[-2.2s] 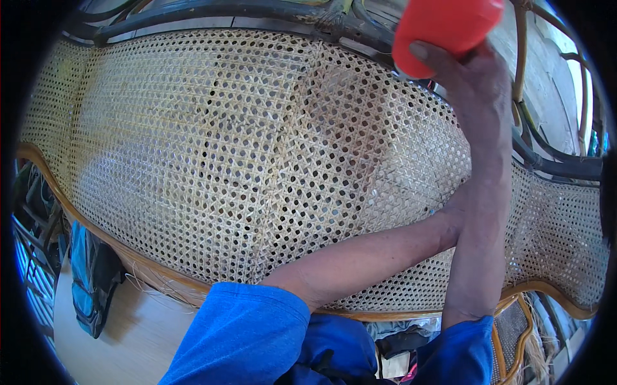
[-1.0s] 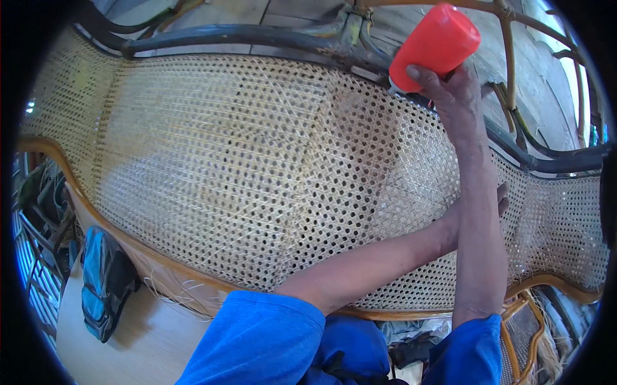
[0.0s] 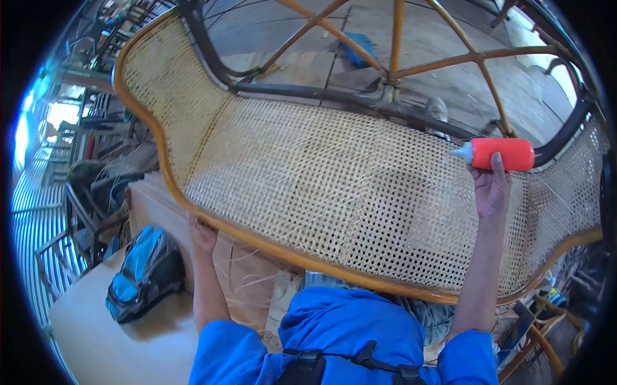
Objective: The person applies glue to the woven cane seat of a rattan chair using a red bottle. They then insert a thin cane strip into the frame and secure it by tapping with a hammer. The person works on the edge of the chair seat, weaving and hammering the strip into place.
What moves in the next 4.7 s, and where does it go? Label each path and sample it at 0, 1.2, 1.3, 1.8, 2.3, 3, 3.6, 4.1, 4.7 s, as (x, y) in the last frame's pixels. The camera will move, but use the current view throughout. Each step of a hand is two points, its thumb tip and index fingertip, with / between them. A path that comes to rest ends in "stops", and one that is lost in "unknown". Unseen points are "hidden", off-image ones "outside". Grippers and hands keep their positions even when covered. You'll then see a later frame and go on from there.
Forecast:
red glue bottle: (496, 154) (441, 93) (440, 94) (421, 87) (434, 89) (427, 80) (424, 86) (431, 84) (425, 86)
left hand: (191, 212)/(202, 207) (174, 207)/(182, 204) stops
right hand: (498, 155)/(493, 143) (424, 99)/(436, 96) (424, 97)/(435, 96) (409, 100)/(419, 90) (417, 97)/(428, 91) (411, 95)/(423, 85) (409, 96)/(420, 91) stops

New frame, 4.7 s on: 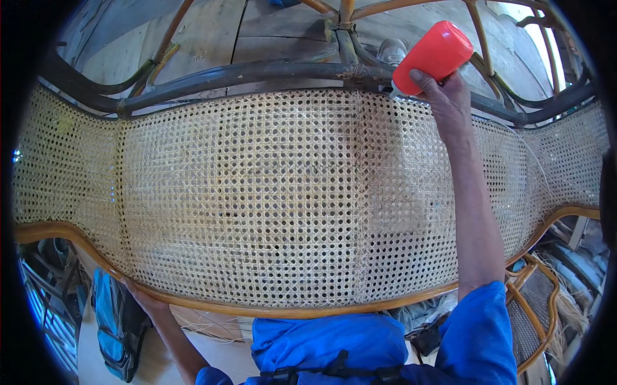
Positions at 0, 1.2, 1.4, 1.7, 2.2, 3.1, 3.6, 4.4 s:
red glue bottle: (433, 59) (423, 54) (415, 49) (463, 84) (481, 137) (467, 146) (468, 149) (467, 155)
left hand: (123, 277)/(129, 263) (123, 277)/(128, 262) (125, 277)/(130, 263) (130, 282)/(114, 276) (380, 179)/(382, 152) (355, 179)/(355, 163) (374, 185)/(377, 169) (375, 193)/(380, 176)
right hand: (413, 69)/(421, 61) (403, 68)/(413, 59) (399, 64)/(408, 54) (471, 84)/(456, 76) (495, 148)/(467, 121) (480, 157)/(456, 134) (481, 162)/(458, 139) (479, 167)/(456, 146)

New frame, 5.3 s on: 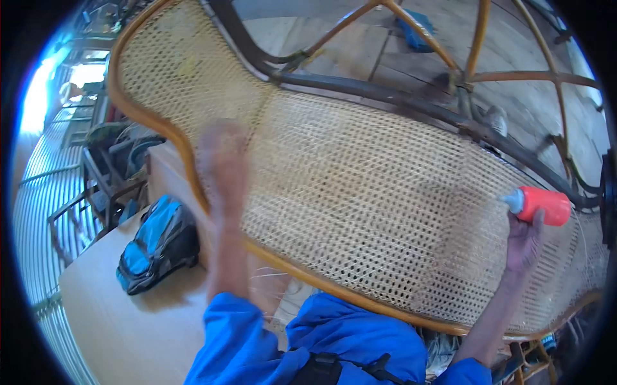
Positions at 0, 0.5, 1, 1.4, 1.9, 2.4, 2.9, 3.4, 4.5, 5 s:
red glue bottle: (539, 205) (537, 143) (521, 131) (515, 125) (518, 134) (517, 128) (502, 114) (517, 118) (515, 131) (508, 120)
left hand: (235, 140)/(234, 130) (172, 163)/(182, 160) (178, 157)/(185, 160) (176, 158)/(181, 159) stops
right hand: (542, 210)/(536, 193) (525, 146)/(530, 137) (507, 135)/(511, 129) (499, 132)/(506, 125) (511, 135)/(512, 129) (507, 129)/(508, 124) (488, 126)/(495, 115) (504, 122)/(509, 117) (506, 133)/(508, 126) (494, 126)/(498, 120)

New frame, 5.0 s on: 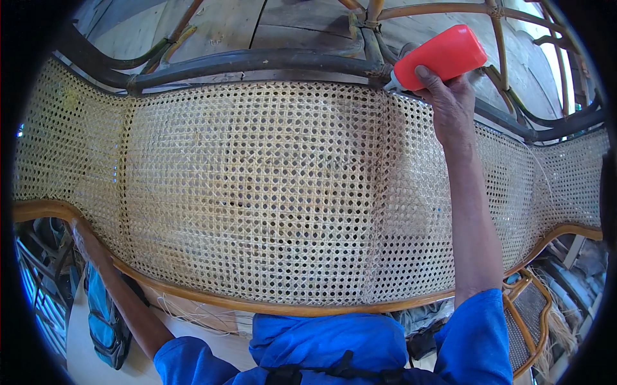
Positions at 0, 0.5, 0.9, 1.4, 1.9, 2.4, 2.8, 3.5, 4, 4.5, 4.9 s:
red glue bottle: (439, 58) (408, 42) (438, 52) (417, 46) (405, 40) (430, 56) (417, 46) (419, 49) (407, 43) (409, 42) (400, 39)
right hand: (421, 67)/(423, 59) (392, 66)/(401, 47) (423, 62)/(423, 52) (396, 62)/(404, 51) (389, 61)/(396, 48) (416, 62)/(415, 55) (397, 59)/(404, 48) (406, 58)/(406, 49) (386, 57)/(394, 46) (395, 51)/(395, 42) (379, 54)/(386, 42)

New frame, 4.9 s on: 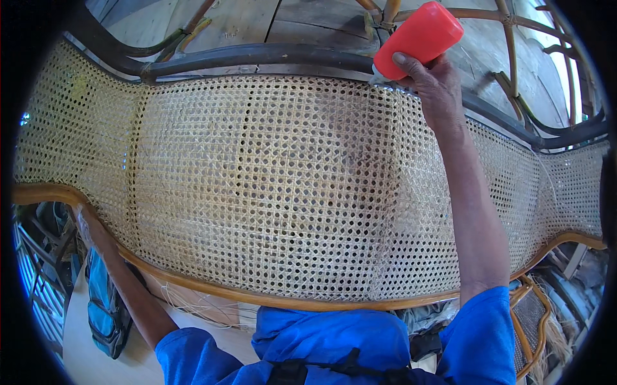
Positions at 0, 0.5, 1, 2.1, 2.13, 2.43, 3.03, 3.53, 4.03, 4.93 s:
red glue bottle: (417, 41) (394, 33) (418, 43) (411, 43) (411, 43) (406, 41) (407, 38) (397, 35) (378, 29) (371, 32)
right hand: (397, 55)/(404, 44) (382, 51)/(388, 39) (405, 50)/(407, 42) (395, 51)/(398, 41) (393, 51)/(397, 41) (387, 52)/(394, 39) (390, 43)/(390, 34) (376, 48)/(384, 39) (356, 45)/(367, 36) (349, 48)/(364, 37)

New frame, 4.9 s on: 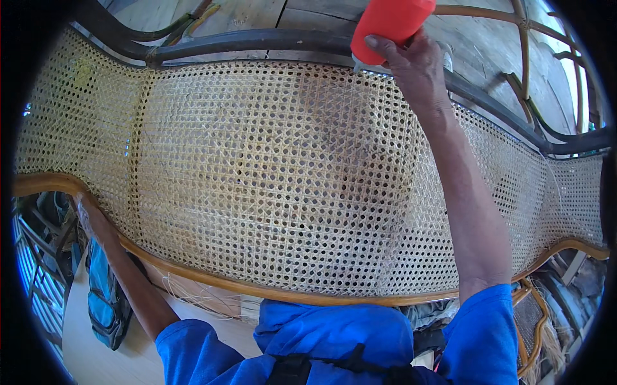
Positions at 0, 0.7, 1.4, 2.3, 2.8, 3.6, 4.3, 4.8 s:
red glue bottle: (390, 23) (405, 20) (396, 19) (386, 20) (382, 13) (352, 13) (539, 92) (541, 178)
left hand: (81, 195)/(86, 190) (82, 195)/(86, 191) (80, 193)/(85, 189) (81, 195)/(87, 192) (82, 194)/(87, 189) (82, 194)/(85, 191) (84, 195)/(86, 194) (89, 184)/(89, 190)
right hand: (368, 38)/(382, 28) (383, 26)/(388, 19) (378, 20)/(380, 15) (360, 32)/(371, 24) (360, 20)/(365, 13) (333, 30)/(347, 15) (545, 94)/(535, 80) (548, 187)/(535, 169)

